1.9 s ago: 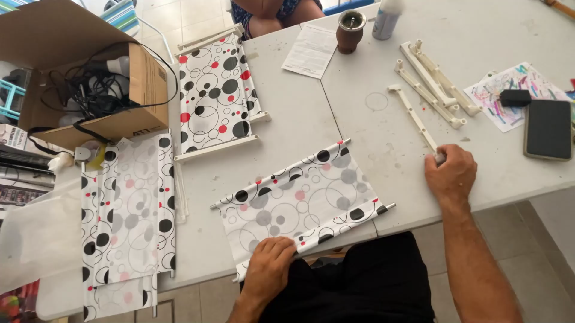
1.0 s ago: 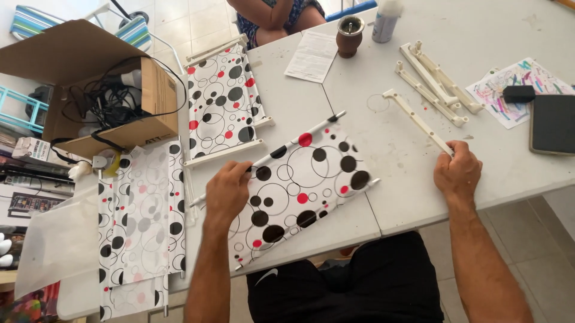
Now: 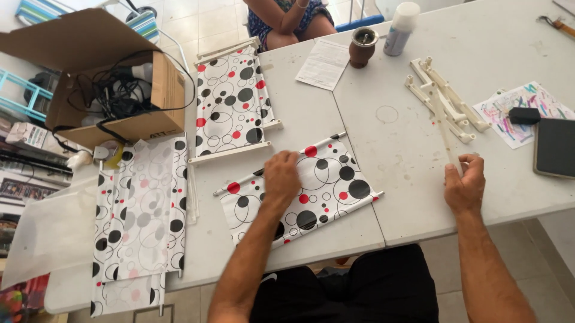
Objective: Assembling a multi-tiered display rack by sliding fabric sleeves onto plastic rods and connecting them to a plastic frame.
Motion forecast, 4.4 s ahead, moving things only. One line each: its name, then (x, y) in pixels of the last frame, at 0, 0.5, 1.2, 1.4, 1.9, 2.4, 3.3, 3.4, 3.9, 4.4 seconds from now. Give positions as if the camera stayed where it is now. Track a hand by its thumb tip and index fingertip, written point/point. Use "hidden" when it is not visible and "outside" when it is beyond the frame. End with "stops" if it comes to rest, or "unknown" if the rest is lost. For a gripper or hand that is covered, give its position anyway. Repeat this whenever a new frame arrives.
circle-patterned fabric shelf with two rods: (297, 192) (294, 200) (293, 197) (295, 199) (297, 199) (295, 198) (297, 205) (299, 206) (301, 197) (298, 196)
white plastic side bracket: (443, 131) (450, 130) (437, 135) (404, 136) (397, 145) (395, 146) (398, 161) (398, 161) (380, 171) (381, 177)
left hand: (288, 171)/(298, 156) (336, 165)/(339, 154) (326, 157)/(325, 147) (326, 157)/(325, 155) (328, 159)/(327, 159) (329, 161)/(328, 158) (336, 166)/(334, 169) (340, 165)/(337, 166) (343, 152)/(341, 157) (335, 147)/(335, 153)
right hand: (452, 167)/(459, 161) (455, 162)/(449, 166) (444, 159)/(437, 160) (412, 159)/(408, 146) (402, 146)/(390, 139) (399, 147)/(392, 137) (397, 156)/(395, 132) (398, 152)/(391, 134) (380, 157)/(373, 137) (377, 165)/(369, 143)

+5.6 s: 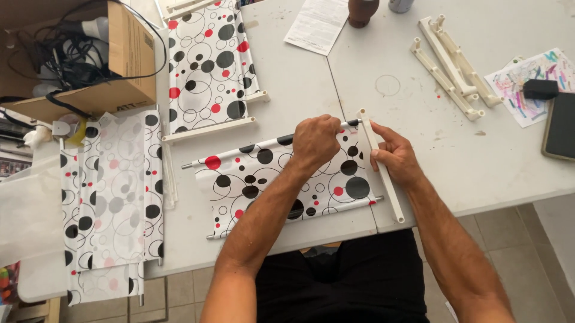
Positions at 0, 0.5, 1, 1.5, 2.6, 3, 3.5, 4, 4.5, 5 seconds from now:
circle-patterned fabric shelf with two rods: (286, 181) (281, 182) (273, 185) (263, 175) (259, 172) (270, 172) (276, 174) (277, 176) (283, 177) (284, 179)
white plastic side bracket: (381, 165) (386, 166) (384, 169) (369, 154) (360, 161) (363, 159) (366, 161) (368, 163) (374, 166) (375, 166)
left hand: (330, 126)/(336, 135) (327, 132)/(322, 134) (324, 132)/(318, 141) (356, 209)/(356, 195) (343, 207)/(343, 202) (353, 202)/(352, 204) (367, 205)/(359, 207) (366, 207)/(359, 210) (375, 208)/(371, 211) (374, 209)/(372, 211)
right hand: (373, 153)/(369, 122) (377, 144)/(376, 114) (375, 147)/(374, 117) (367, 144)/(382, 118) (362, 193)/(372, 181) (367, 192)/(375, 181) (373, 190)/(378, 181) (376, 190)/(384, 181) (383, 189)/(388, 181) (382, 192)/(388, 182)

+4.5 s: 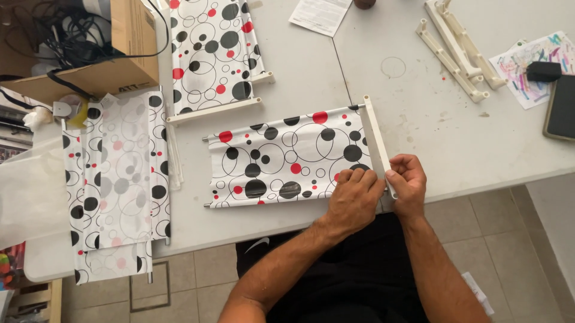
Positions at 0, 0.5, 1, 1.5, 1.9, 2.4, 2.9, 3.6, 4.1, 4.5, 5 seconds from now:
circle-patterned fabric shelf with two rods: (290, 159) (291, 160) (289, 159) (293, 159) (292, 157) (299, 155) (303, 156) (302, 157) (293, 153) (279, 153) (242, 145)
white plastic side bracket: (380, 147) (381, 148) (380, 146) (386, 148) (387, 146) (394, 146) (395, 145) (394, 144) (382, 148) (393, 147) (302, 189)
left hand: (382, 187)/(377, 191) (381, 188)/(378, 190) (378, 189)/(377, 190) (382, 192)/(379, 192) (385, 191)/(381, 193) (387, 190)/(389, 194) (386, 187)/(391, 192) (386, 187)/(391, 192) (353, 212)/(346, 193) (321, 196)/(327, 193) (242, 192)/(240, 188)
right hand: (389, 170)/(393, 162) (388, 172)/(393, 163) (387, 171)/(396, 162) (392, 170)/(400, 161) (394, 168)/(403, 159) (400, 167)/(414, 161) (403, 166)/(415, 162) (400, 166)/(406, 164) (376, 177)/(391, 147) (374, 191)/(382, 161) (346, 175)/(344, 165)

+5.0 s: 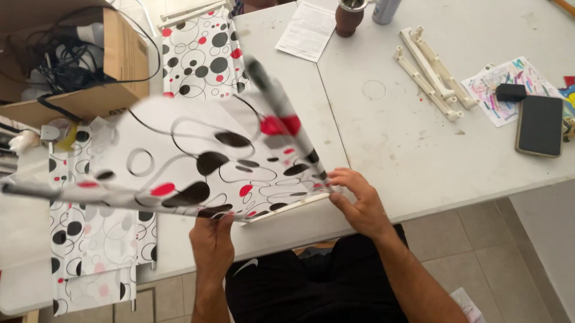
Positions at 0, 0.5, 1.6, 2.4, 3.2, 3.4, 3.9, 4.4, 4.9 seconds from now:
circle-patterned fabric shelf with two rods: (229, 166) (235, 176) (276, 142) (296, 181) (296, 181) (296, 181) (296, 181) (273, 181) (274, 181)
white plastic side bracket: (287, 208) (282, 207) (260, 238) (216, 202) (214, 198) (215, 198) (210, 198) (189, 194) (190, 195)
white plastic side bracket: (425, 86) (425, 86) (425, 86) (425, 86) (414, 89) (419, 81) (420, 94) (408, 117) (409, 134)
left hand: (228, 213)/(227, 209) (232, 218)/(235, 215) (212, 193)/(216, 186) (222, 194)/(211, 175) (237, 228)/(225, 212) (237, 228)/(225, 213) (231, 225)/(220, 213) (194, 219)/(189, 207) (304, 203)/(294, 172)
right hand: (329, 194)/(328, 184) (320, 188)/(319, 186) (299, 234)/(305, 228) (367, 232)/(364, 230) (428, 113)/(445, 102) (431, 112)/(445, 103) (429, 136)/(430, 135) (435, 153)/(420, 142) (407, 162)/(401, 155)

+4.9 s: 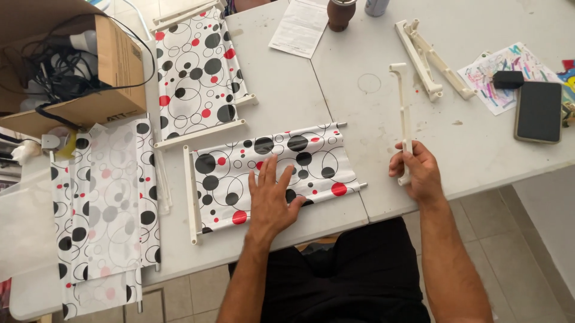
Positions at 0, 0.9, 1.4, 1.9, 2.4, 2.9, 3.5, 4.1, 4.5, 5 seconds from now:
white plastic side bracket: (405, 124) (440, 132) (432, 157) (407, 154) (398, 155) stops
left hand: (303, 198)/(292, 167) (291, 144)/(293, 145) (296, 145)/(298, 137) stops
right hand: (405, 153)/(398, 145) (419, 152)/(409, 141) (430, 146)/(412, 138) (399, 155)/(404, 128) (406, 151)/(403, 138) (402, 152)/(401, 139) stops

